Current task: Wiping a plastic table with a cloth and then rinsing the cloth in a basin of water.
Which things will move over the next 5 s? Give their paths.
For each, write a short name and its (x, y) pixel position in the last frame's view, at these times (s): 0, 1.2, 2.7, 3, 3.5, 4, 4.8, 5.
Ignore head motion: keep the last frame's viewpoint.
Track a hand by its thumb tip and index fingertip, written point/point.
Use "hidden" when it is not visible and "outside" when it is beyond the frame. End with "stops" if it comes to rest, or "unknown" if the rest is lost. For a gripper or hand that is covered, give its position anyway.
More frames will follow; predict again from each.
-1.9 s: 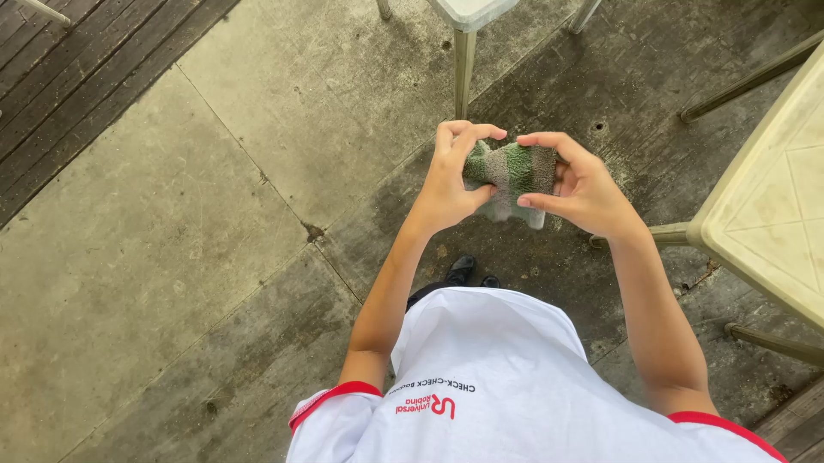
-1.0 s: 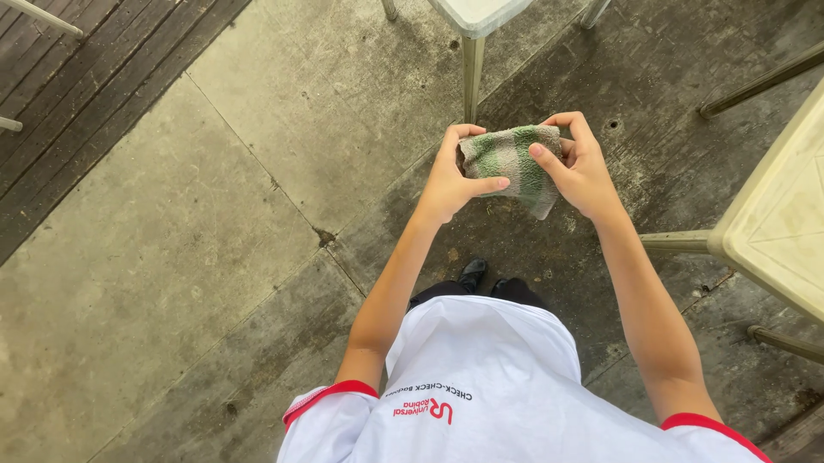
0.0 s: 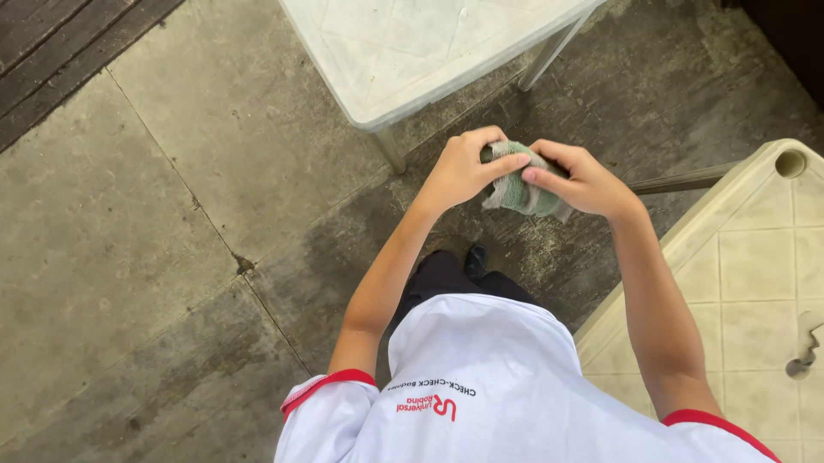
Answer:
green and grey striped cloth: (521, 184) outside outside outside outside outside (419, 35) (405, 34)
left hand: (521, 161)/(507, 153) outside outside outside outside outside (420, 42)/(411, 40) (394, 60)/(384, 57)
right hand: (528, 174)/(522, 165) outside outside outside outside outside (425, 55)/(417, 30) (424, 35)/(403, 22)

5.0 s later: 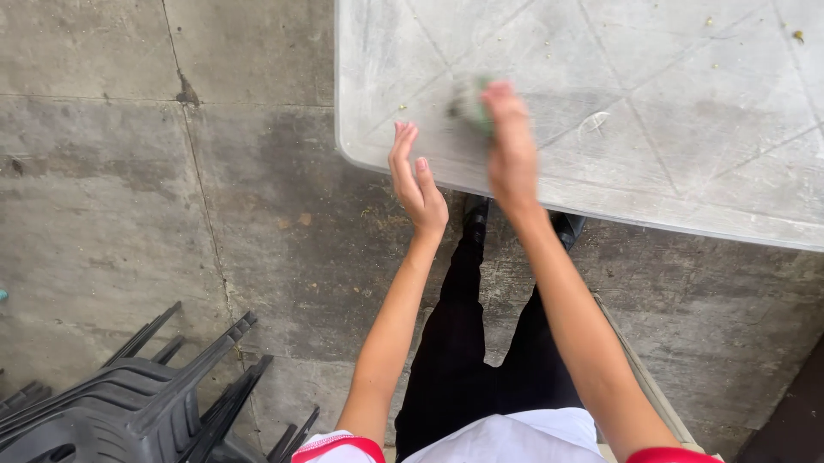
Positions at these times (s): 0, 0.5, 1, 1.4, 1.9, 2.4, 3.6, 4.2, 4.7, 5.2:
green and grey striped cloth: (476, 105) (341, 107) (392, 81) (363, 119) (325, 117) (518, 126) outside outside (695, 142) (690, 124)
left hand: (420, 156)/(415, 128) (337, 169)/(332, 145) (337, 147)/(343, 126) (349, 159)/(356, 141) (335, 159)/(345, 150) (471, 161)/(479, 165) outside outside (698, 129)/(691, 112) (525, 119)/(526, 107)
right hand: (501, 126)/(486, 91) (357, 138)/(338, 106) (410, 112)/(390, 74) (385, 132)/(364, 110) (345, 139)/(324, 115) (525, 137)/(526, 107) outside outside (698, 179)/(708, 137) (689, 164)/(720, 114)

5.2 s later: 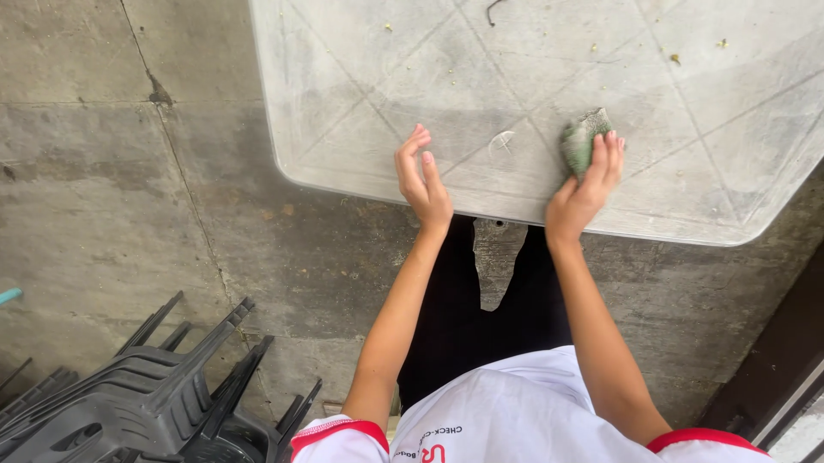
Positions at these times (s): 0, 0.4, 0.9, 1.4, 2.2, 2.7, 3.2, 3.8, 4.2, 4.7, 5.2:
green and grey striped cloth: (583, 140) (334, 126) (430, 68) (378, 92) outside (233, 29) (268, 18) (281, 26) (252, 25) (292, 53) (277, 44)
small dark bent twig: (491, 8) (491, 8) (491, 8) (491, 8) hidden hidden (294, 26) hidden hidden hidden hidden
left hand: (424, 151)/(427, 139) (344, 164)/(349, 152) (295, 164)/(303, 155) (285, 153)/(297, 143) (350, 74)/(362, 77) (257, 57)/(267, 61) (237, 35)/(223, 19) (202, 13)/outside outside outside outside
right hand: (587, 175)/(604, 133) (365, 140)/(349, 103) (438, 90)/(433, 54) (402, 105)/(378, 65) (483, 38)/outside (264, 55)/(228, 18) (291, 20)/(287, 1) (285, 26)/outside (283, 44)/(292, 12) (301, 65)/(291, 35) (289, 58)/(278, 34)

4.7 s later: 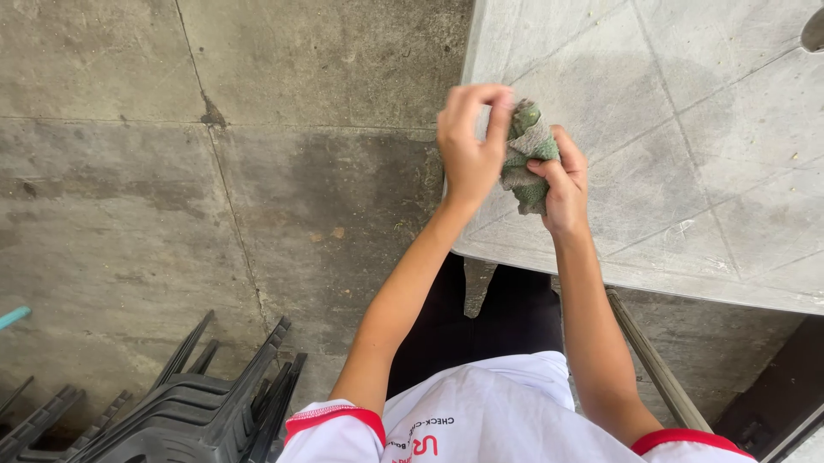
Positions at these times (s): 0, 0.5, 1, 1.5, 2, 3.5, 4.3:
green and grey striped cloth: (528, 154) (510, 144) (524, 128) (442, 69) (472, 80) (745, 100) (613, 23)
left hand: (510, 100)/(502, 91) (426, 74)/(413, 64) (435, 89)/(428, 82) (424, 97)/(396, 82) (424, 81)/(428, 93) (708, 102)/(704, 87) (593, 74)/(602, 71)
right hand: (534, 165)/(532, 139) (521, 158)/(514, 136) (526, 150)/(535, 127) (457, 82)/(463, 50) (488, 84)/(503, 52) (710, 129)/(762, 88) (618, 64)/(644, 4)

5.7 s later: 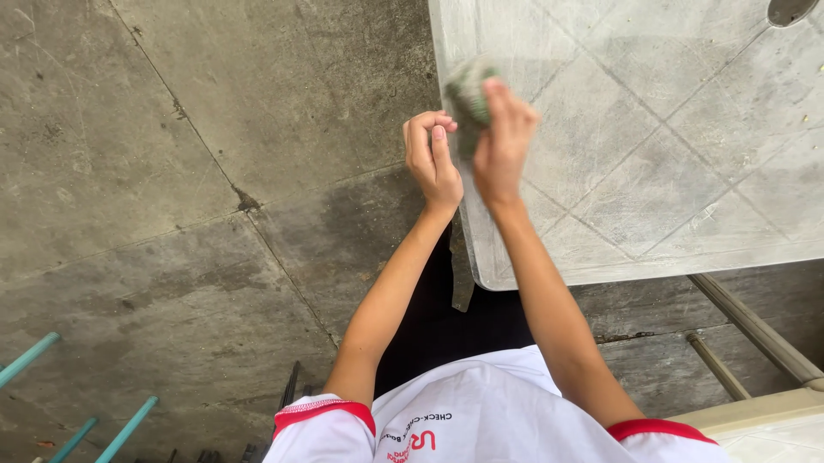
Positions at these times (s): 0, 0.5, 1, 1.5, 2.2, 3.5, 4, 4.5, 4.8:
green and grey striped cloth: (472, 90) (443, 61) (737, 105) (685, 34) (737, 33) outside outside (601, 2) (563, 20)
left hand: (435, 126)/(447, 122) (464, 136)/(467, 132) (640, 133)/(637, 128) (577, 101)/(570, 98) (538, 79)/(532, 68) (519, 27)/(525, 43) (559, 10)/(564, 26) (546, 28)/(559, 40) (570, 34)/(577, 49)
right hand: (496, 126)/(491, 83) (476, 91)/(465, 41) (734, 112)/(769, 85) (685, 64)/(722, 8) (709, 60)/(752, 10) (618, 25)/outside (593, 15)/outside outside (572, 36)/(571, 14)

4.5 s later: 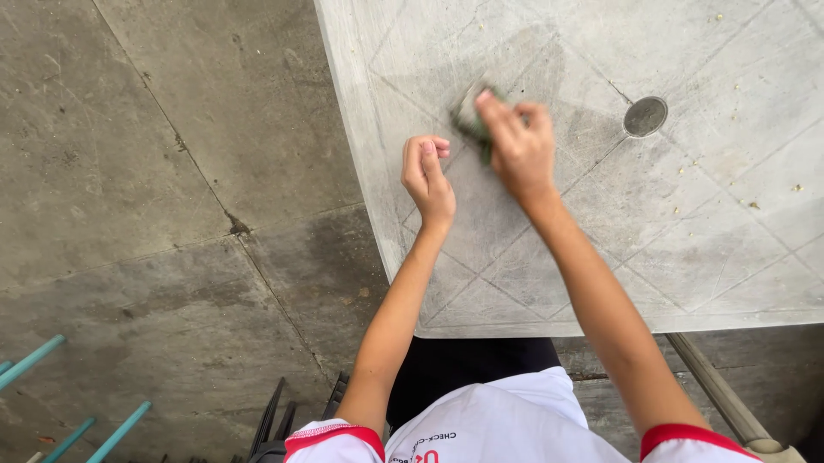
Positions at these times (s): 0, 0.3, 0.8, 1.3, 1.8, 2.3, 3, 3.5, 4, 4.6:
green and grey striped cloth: (478, 117) (451, 127) (487, 123) (511, 80) (412, 104) (432, 105) (549, 142) (480, 121) (469, 126) (304, 81)
left hand: (426, 139)/(444, 145) (446, 145)/(461, 152) (441, 147)/(458, 153) (450, 126)/(458, 142) (402, 105)/(407, 111) (409, 110)/(412, 98) (510, 134)/(512, 128) (486, 152)/(485, 150) (498, 170)/(499, 169) (332, 131)/(322, 126)
right hand: (504, 114)/(487, 91) (460, 139)/(456, 124) (509, 124)/(499, 99) (517, 114)/(511, 76) (435, 120)/(434, 91) (457, 118)/(453, 90) (559, 159)/(578, 127) (501, 139)/(494, 104) (482, 143)/(472, 118) (322, 113)/(300, 85)

